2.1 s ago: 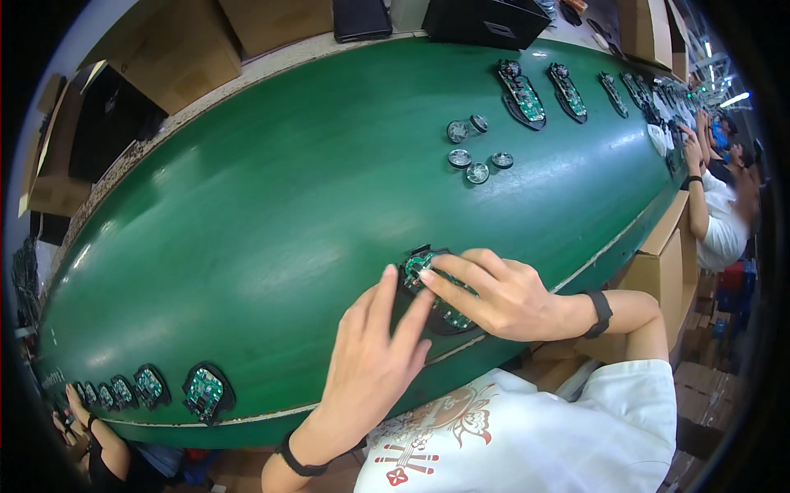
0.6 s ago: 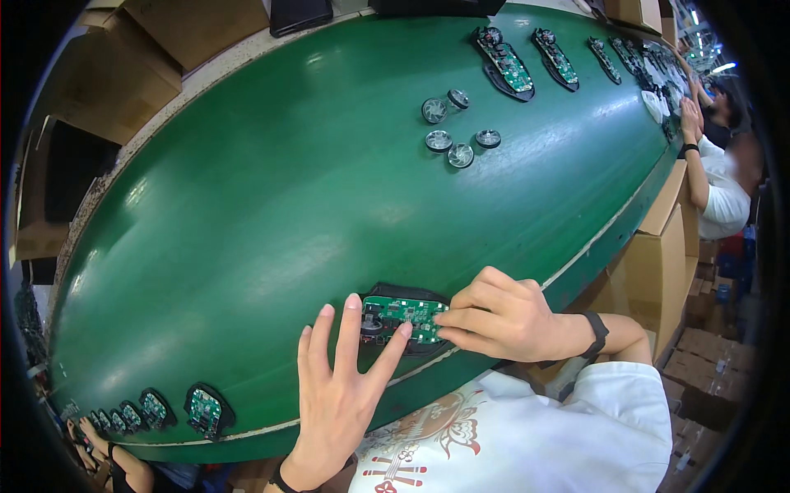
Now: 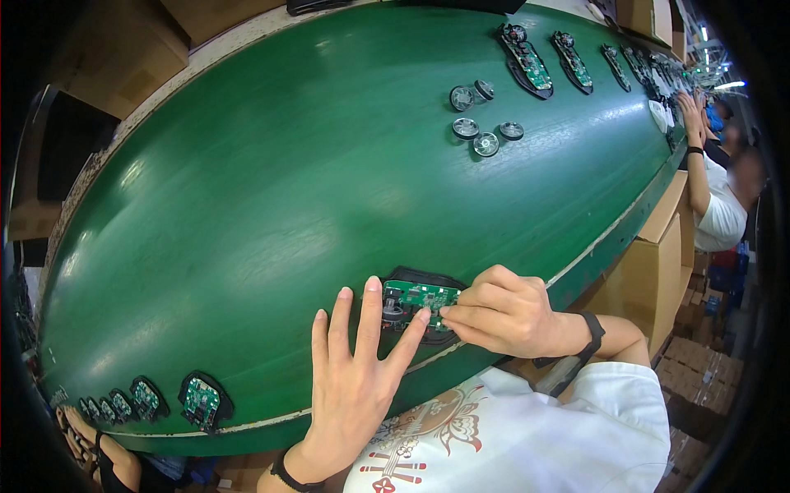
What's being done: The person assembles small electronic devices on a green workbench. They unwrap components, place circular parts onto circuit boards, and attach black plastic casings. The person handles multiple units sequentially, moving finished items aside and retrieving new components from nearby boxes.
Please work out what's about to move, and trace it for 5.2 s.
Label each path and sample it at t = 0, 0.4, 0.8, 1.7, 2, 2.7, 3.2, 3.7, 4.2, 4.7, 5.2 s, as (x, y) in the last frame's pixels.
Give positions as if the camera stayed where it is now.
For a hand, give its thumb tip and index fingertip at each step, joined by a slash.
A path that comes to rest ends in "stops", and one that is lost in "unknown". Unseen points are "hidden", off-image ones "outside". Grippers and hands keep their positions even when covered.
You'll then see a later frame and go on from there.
black mouse base with green circuit board and wheel: (422, 306) (418, 305) (421, 303) (391, 96) (423, 84) stops
black plastic mouse base: (205, 402) (205, 402) (205, 402) (219, 373) (229, 365) (322, 313) (342, 307) (358, 311) (355, 319) stops
green circuit board: (201, 401) (201, 401) (201, 401) (217, 370) (225, 361) (322, 310) (341, 304) (358, 310) stops
bunch of black and clear scroll wheels: (481, 118) (481, 118) (481, 118) (481, 118) (479, 106) (366, 237) (341, 223) (376, 221) stops
black and clear scroll wheel: hidden hidden hidden hidden hidden hidden (313, 226) (309, 315) (311, 308) (318, 304) (320, 301)
left hand: (381, 351)/(422, 310) (379, 352)/(421, 311) (378, 351)/(421, 314) (231, 392)/(179, 359) (240, 396)/(191, 370) (296, 348)/(320, 307) (326, 357)/(326, 324) (338, 368)/(336, 328) (326, 360)/(338, 326) (322, 357)/(337, 326) (338, 362)/(342, 322)
right hand: (454, 318)/(451, 308) (454, 318)/(450, 309) (456, 317)/(454, 307) (413, 160)/(415, 123) (440, 131)/(447, 85) (348, 263)/(342, 238) (328, 236)/(308, 215) (345, 312)/(307, 307) (346, 308)/(306, 305) (347, 316)/(312, 295) (356, 313)/(319, 295)

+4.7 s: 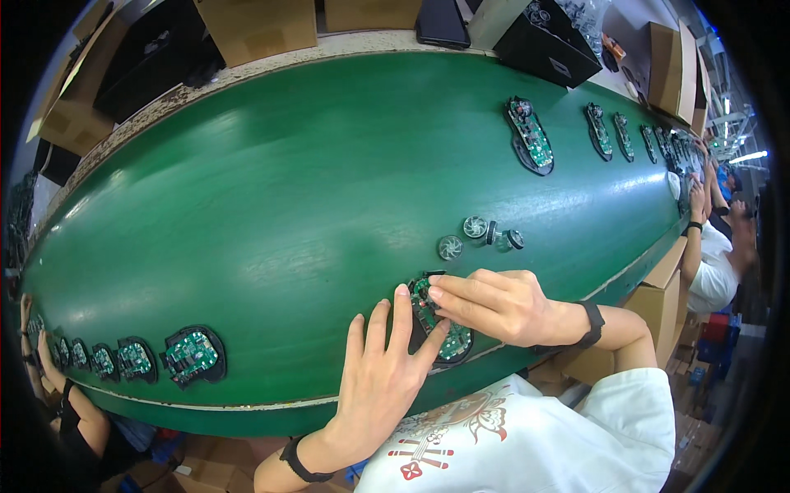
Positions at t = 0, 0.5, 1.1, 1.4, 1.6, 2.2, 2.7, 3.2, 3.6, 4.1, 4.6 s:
black plastic mouse base: (442, 320) (443, 320) (444, 315) (445, 316) (444, 316) (454, 314) (460, 312) (463, 311) (468, 309) (468, 307) (453, 315)
green circuit board: (443, 319) (442, 318) (446, 315) (446, 317) (445, 317) (456, 321) (462, 321) (466, 317) (470, 313) (471, 311) (455, 321)
black and clear scroll wheel: (434, 296) (432, 294) (429, 292) (427, 293) (426, 293) (428, 292) (434, 290) (438, 286) (440, 286) (445, 282) (427, 291)
left hand: (415, 351)/(439, 321) (421, 360)/(443, 318) (401, 363)/(411, 303) (394, 360)/(403, 306) (393, 360)/(402, 306) (398, 335)/(399, 297) (400, 315)/(405, 294) (407, 313)/(408, 290) (410, 314)/(418, 290) (395, 319)/(420, 290) (393, 365)/(420, 318)
right hand: (454, 311)/(439, 285) (461, 309)/(437, 288) (452, 309)/(435, 291) (452, 311)/(431, 289) (451, 313)/(431, 293) (452, 313)/(448, 298) (457, 309)/(454, 296) (458, 304)/(443, 284) (457, 304)/(447, 280) (467, 302)/(457, 284) (448, 314)/(432, 284)

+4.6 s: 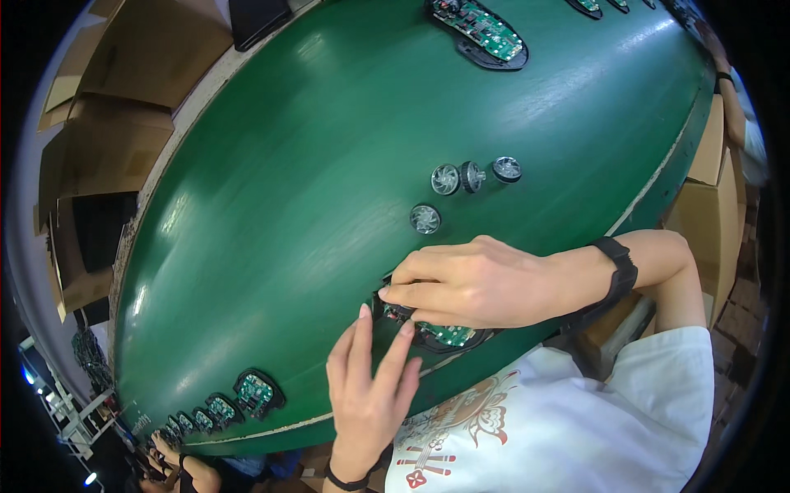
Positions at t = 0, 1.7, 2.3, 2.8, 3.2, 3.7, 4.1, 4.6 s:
black plastic mouse base: (433, 314) (431, 313) (424, 312) (423, 313) (398, 333) (397, 332) (387, 336) (333, 410)
green circuit board: (437, 322) (433, 317) (425, 313) (424, 313) (399, 333) (400, 334) (389, 339) (337, 413)
black and clear scroll wheel: (395, 299) (392, 292) (392, 299) (395, 295) (377, 311) (371, 317) (365, 312) (319, 431)
left hand: (403, 363)/(403, 322) (384, 337)/(350, 285) (391, 347)/(382, 305) (391, 349)/(377, 305) (384, 348)/(362, 313) (375, 324)/(358, 312) (366, 328)/(335, 286) (372, 419)/(322, 346)
right hand: (430, 312)/(397, 292) (436, 300)/(396, 283) (417, 305)/(388, 286) (424, 301)/(390, 282) (404, 317)/(372, 297) (402, 322)/(371, 302) (390, 321)/(362, 291) (347, 417)/(294, 419)

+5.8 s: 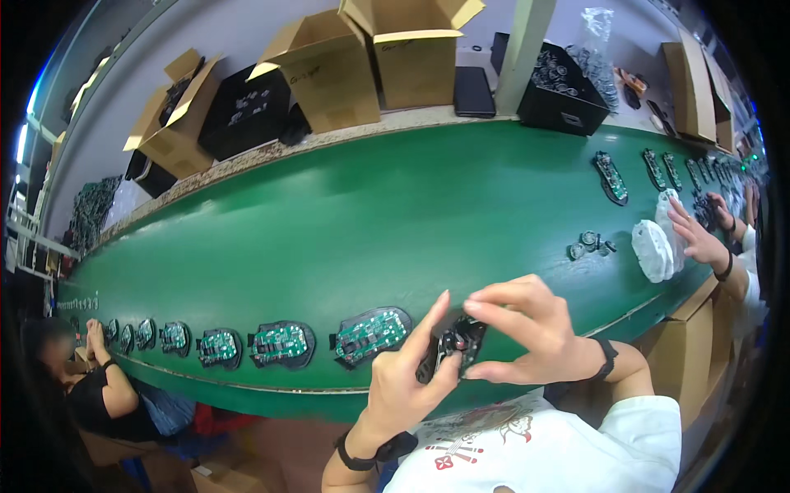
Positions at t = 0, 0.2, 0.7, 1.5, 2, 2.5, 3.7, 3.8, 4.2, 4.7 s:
black plastic mouse base: (449, 350) (452, 348) (420, 338) (414, 328) (406, 329) (407, 326) (384, 328) (383, 328) (377, 331) (367, 334)
green circuit board: (453, 348) (453, 354) (421, 335) (416, 328) (408, 327) (408, 325) (386, 326) (385, 326) (378, 332) (371, 333)
left hand: (453, 356)/(436, 293) (452, 359)/(441, 299) (377, 321)/(404, 274) (384, 317)/(399, 277) (380, 319)/(393, 274) (385, 318)/(394, 279) (367, 323)/(371, 279) (363, 323)/(367, 278) (342, 326)/(364, 280) (334, 332)/(349, 281)
right hand: (471, 353)/(475, 304) (460, 357)/(465, 306) (440, 380)/(443, 301) (429, 374)/(431, 328) (426, 370)/(423, 332) (427, 370)/(421, 330) (411, 366)/(401, 333) (410, 365)/(400, 333) (403, 373)/(390, 336) (405, 366)/(384, 343)

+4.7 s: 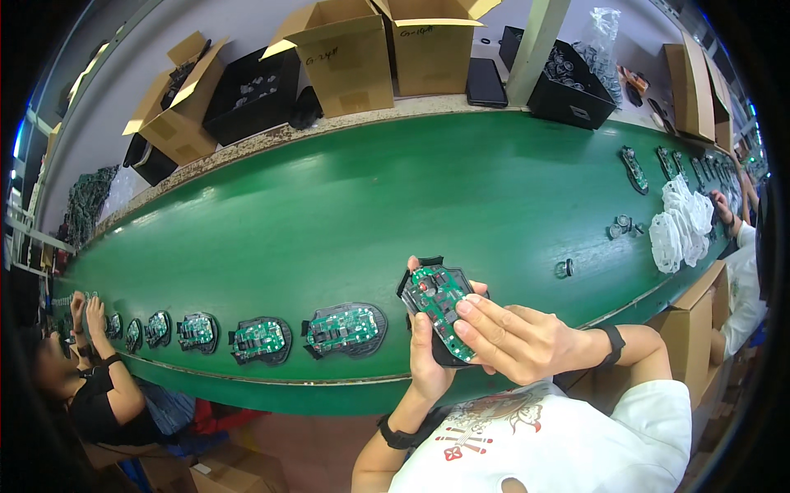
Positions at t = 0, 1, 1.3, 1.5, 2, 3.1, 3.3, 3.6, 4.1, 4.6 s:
black plastic mouse base: (441, 313) (417, 322) (413, 321) (415, 322) (417, 319) (374, 320) (364, 315) (371, 315) (367, 316) (372, 327)
green circuit board: (444, 312) (422, 321) (418, 320) (418, 321) (418, 322) (384, 42) outside outside hidden hidden
left hand: (412, 312)/(413, 260) (384, 331)/(391, 267) (373, 328)/(404, 270) (376, 326)/(404, 271) (397, 324)/(397, 269) (347, 321)/(394, 290) (343, 315)/(388, 285) (350, 316)/(384, 281) (329, 314)/(383, 282) (336, 328)/(394, 293)
right hand: (479, 342)/(462, 320) (457, 362)/(457, 340) (455, 360)/(453, 339) (454, 361)/(452, 336) (454, 360)/(455, 334) (454, 48)/(455, 32) outside outside outside (429, 313)/(416, 283)

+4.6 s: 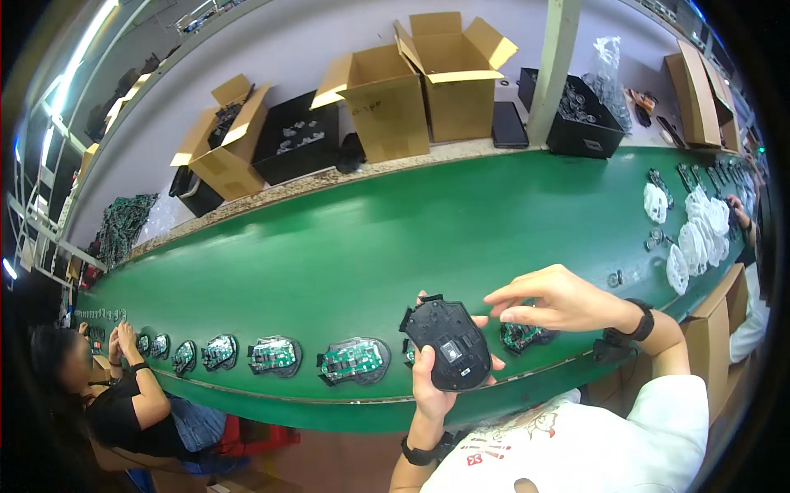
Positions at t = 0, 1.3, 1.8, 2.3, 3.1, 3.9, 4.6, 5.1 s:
black plastic mouse base: (447, 344) (468, 346) (466, 345) (465, 345) (475, 340) (467, 342) (459, 342) (453, 342)
left hand: (417, 344)/(463, 314) (454, 351)/(453, 318) (451, 350)/(452, 319) (448, 350)/(449, 319) (462, 346)/(464, 315) (452, 345)/(448, 314) (446, 343)/(443, 316) (443, 342)/(435, 315)
right hand: (503, 321)/(488, 299) (486, 339)/(487, 354) (482, 336)/(482, 353) (499, 337)/(505, 326) (502, 352)/(489, 340) (507, 333)/(494, 310) (505, 341)/(481, 308) (500, 345)/(486, 324)

